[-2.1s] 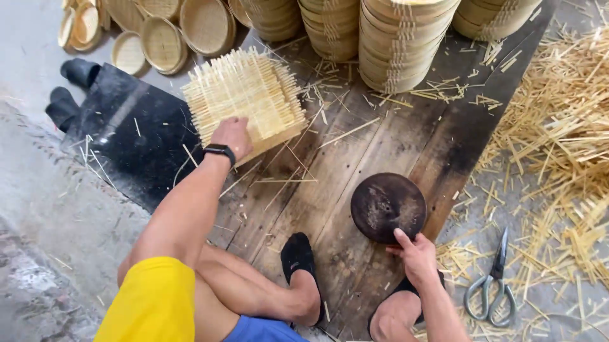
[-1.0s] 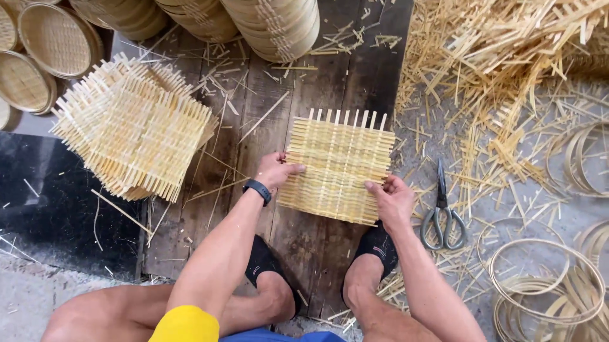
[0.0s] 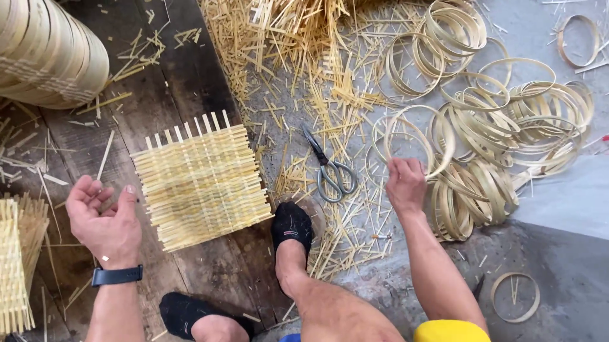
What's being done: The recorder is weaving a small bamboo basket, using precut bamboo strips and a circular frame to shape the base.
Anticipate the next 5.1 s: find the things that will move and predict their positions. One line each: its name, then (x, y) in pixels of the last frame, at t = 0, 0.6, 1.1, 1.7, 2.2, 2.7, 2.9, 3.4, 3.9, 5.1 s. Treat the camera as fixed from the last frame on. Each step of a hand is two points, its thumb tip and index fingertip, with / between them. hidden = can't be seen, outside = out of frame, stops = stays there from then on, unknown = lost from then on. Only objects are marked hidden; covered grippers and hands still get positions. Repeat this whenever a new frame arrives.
thin bamboo hoop: (419, 143) (341, 164) (432, 158) (294, 186) (270, 240) (273, 240) (259, 223) (244, 208) (245, 204) (228, 173)
thin bamboo hoop: (404, 147) (392, 156) (374, 145) stops
left hand: (132, 190)/(92, 180) (244, 176)/(231, 158) (241, 188)/(231, 172) (242, 176)/(252, 163) (206, 188)/(241, 198) (189, 172)/(223, 208) (193, 177)/(216, 199) (183, 182)/(182, 202) (181, 187)/(180, 209) (188, 186)/(180, 181)
right hand: (391, 168)/(391, 166) (363, 164)/(355, 159) (417, 158)/(425, 148) (331, 156)/(329, 142) (250, 194)/(245, 185) (221, 202)/(217, 201) (231, 187)/(232, 179) (272, 159)/(279, 178) (277, 151)/(286, 172) (258, 161)/(261, 151)

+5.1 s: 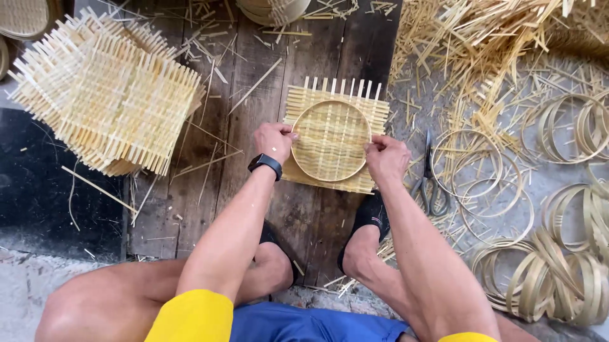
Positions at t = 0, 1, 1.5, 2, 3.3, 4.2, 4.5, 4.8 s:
dark round wooden mold: hidden hidden hidden hidden (323, 137) (337, 143) (335, 142) (332, 141)
woven bamboo mat: (335, 137) (335, 137) (337, 124) (330, 132) (348, 134) (351, 137) (344, 137) (340, 135)
large metal scissors: (429, 181) (429, 181) (429, 181) (429, 181) (429, 181) (436, 171) (381, 166) (409, 182)
left hand: (295, 134)/(290, 126) (292, 136)/(287, 133) (334, 110)/(336, 102) (330, 113)/(332, 115) (323, 166)/(310, 141) (352, 168)/(350, 126) (351, 170)/(350, 127) (356, 164)/(336, 119)
right hand: (368, 144)/(374, 137) (367, 143)/(371, 138) (308, 182)/(312, 141) (335, 139)/(333, 121) (461, 202)/(469, 200) (406, 189)/(410, 186) (376, 168)/(382, 170) (392, 188)/(408, 196)

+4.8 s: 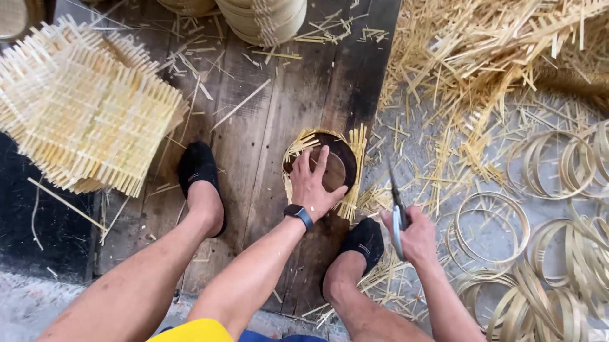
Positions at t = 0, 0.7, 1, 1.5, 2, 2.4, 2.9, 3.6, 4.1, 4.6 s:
dark round wooden mold: (322, 167) (331, 173) (330, 177) (332, 186) (330, 181) (331, 183) (331, 182) (326, 184) stops
woven bamboo mat: (325, 169) (333, 173) (331, 177) (330, 185) (329, 179) (330, 181) (330, 181) (325, 182) (324, 177) hidden
thin bamboo hoop: (322, 169) (331, 174) (330, 177) (332, 186) (330, 181) (331, 183) (331, 182) (326, 184) stops
large metal scissors: (398, 211) (386, 188) (384, 186) (379, 180) (381, 179) (384, 180) (382, 176) (390, 187) (394, 187) (400, 186)
left hand: (345, 191)/(326, 147) (351, 198)/(335, 154) (343, 203)/(339, 156) (334, 210)/(351, 172) (339, 205)/(337, 156) (326, 211)/(347, 167) (339, 204)/(331, 153) (336, 210)/(341, 161) (345, 199)/(329, 149) (345, 203)/(342, 154)
right hand: (379, 217)/(396, 226) (386, 200)/(405, 196) (383, 193)/(407, 186) (381, 190)/(401, 183) (382, 191)/(401, 182) (383, 188)/(403, 179) (380, 191)/(401, 176) (392, 194)/(403, 192) (391, 192)/(400, 188) (389, 189)/(405, 182)

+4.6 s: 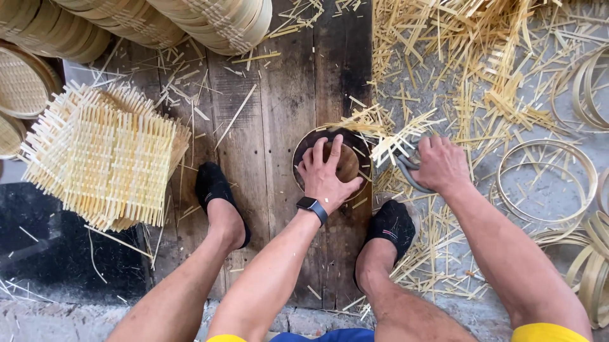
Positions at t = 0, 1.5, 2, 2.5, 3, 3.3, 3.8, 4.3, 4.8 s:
dark round wooden mold: (332, 164) (346, 175) (343, 176) (342, 176) (340, 166) (336, 164) (372, 174) (417, 173) (354, 156)
woven bamboo mat: hidden hidden hidden hidden hidden hidden (340, 163) (313, 156) outside
thin bamboo hoop: (332, 164) (346, 175) (344, 176) (342, 176) (340, 166) (336, 163) (340, 163) (313, 156) outside
large metal scissors: (407, 157) (468, 137) stops
left hand: (358, 184)/(343, 135) (352, 135)/(346, 125) (356, 135)/(351, 136) (307, 165)/(307, 161) (314, 182)/(319, 180) (311, 178)/(314, 173) (311, 146)/(313, 146) (343, 187)/(337, 163) (250, 5)/outside
right hand: (409, 160)/(426, 149) (382, 169)/(384, 164) (377, 169)/(379, 167) (377, 179)/(376, 174) (368, 185)/(365, 186) (368, 180)/(377, 173) (382, 183)/(390, 159) (429, 188)/(429, 174) (395, 167)/(380, 176)

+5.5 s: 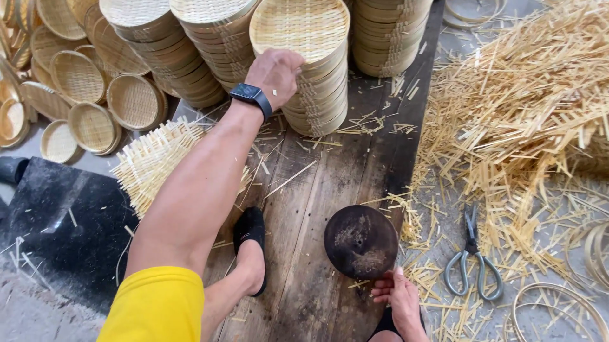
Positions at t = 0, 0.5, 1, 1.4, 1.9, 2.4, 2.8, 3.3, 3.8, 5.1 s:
woven bamboo mat: (300, 26) (308, 49) hidden hidden hidden hidden hidden hidden hidden hidden
thin bamboo hoop: (300, 26) (308, 49) hidden hidden hidden hidden hidden hidden hidden hidden
woven bamboo mat: (176, 176) (190, 174) (355, 232) (353, 232) (352, 226) stops
thin bamboo hoop: (557, 318) (557, 318) (557, 318) (557, 318) (557, 318) (568, 326) (493, 237) (390, 275) (381, 277) (348, 235)
left hand: (297, 66)/(300, 63) (223, 212)/(200, 181) (332, 273)/(350, 256) (319, 223)/(311, 214) (319, 223)/(315, 216) (322, 204)/(307, 185) (393, 216)/(403, 228) (372, 213)/(385, 250) (366, 207)/(366, 248) (327, 205)/(326, 204)
right hand: (401, 268)/(383, 275) (385, 259)/(378, 260) (394, 250)/(389, 248) (380, 255)/(384, 251) (426, 264)/(435, 262) outside (477, 313)/(477, 302) (385, 252)/(393, 243) (375, 247)/(379, 244) (409, 241)/(416, 236)

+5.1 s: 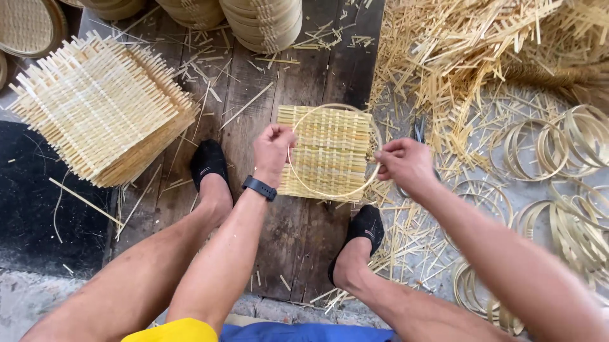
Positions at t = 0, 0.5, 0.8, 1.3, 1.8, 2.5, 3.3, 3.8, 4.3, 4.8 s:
large metal scissors: (419, 143) (419, 143) (419, 143) (419, 143) (419, 143) (419, 143) (419, 143) (423, 169) (402, 200) (383, 208)
woven bamboo mat: (324, 153) (324, 153) (324, 153) (324, 153) (324, 153) (338, 152) (329, 166) (352, 156) (359, 150) (345, 152)
thin bamboo hoop: (335, 150) (323, 160) (322, 156) (326, 158) (328, 156) (332, 163) (326, 166) (345, 157) (349, 150) (337, 156)
left hand: (293, 131)/(291, 130) (289, 153)/(284, 151) (288, 151)/(284, 148) (290, 152)/(285, 150) (292, 154)/(289, 149) (326, 128)/(332, 129) (338, 143)/(334, 129) (328, 192)/(336, 172) (355, 170)/(361, 140) (359, 169)/(339, 133)
right hand: (378, 156)/(384, 150) (358, 158)/(364, 152) (358, 159)/(363, 155) (359, 161)/(363, 157) (361, 163)/(368, 158) (317, 175)/(318, 141) (443, 150)/(444, 158) (411, 189)/(431, 182) (397, 206)/(407, 204) (380, 216)/(399, 208)

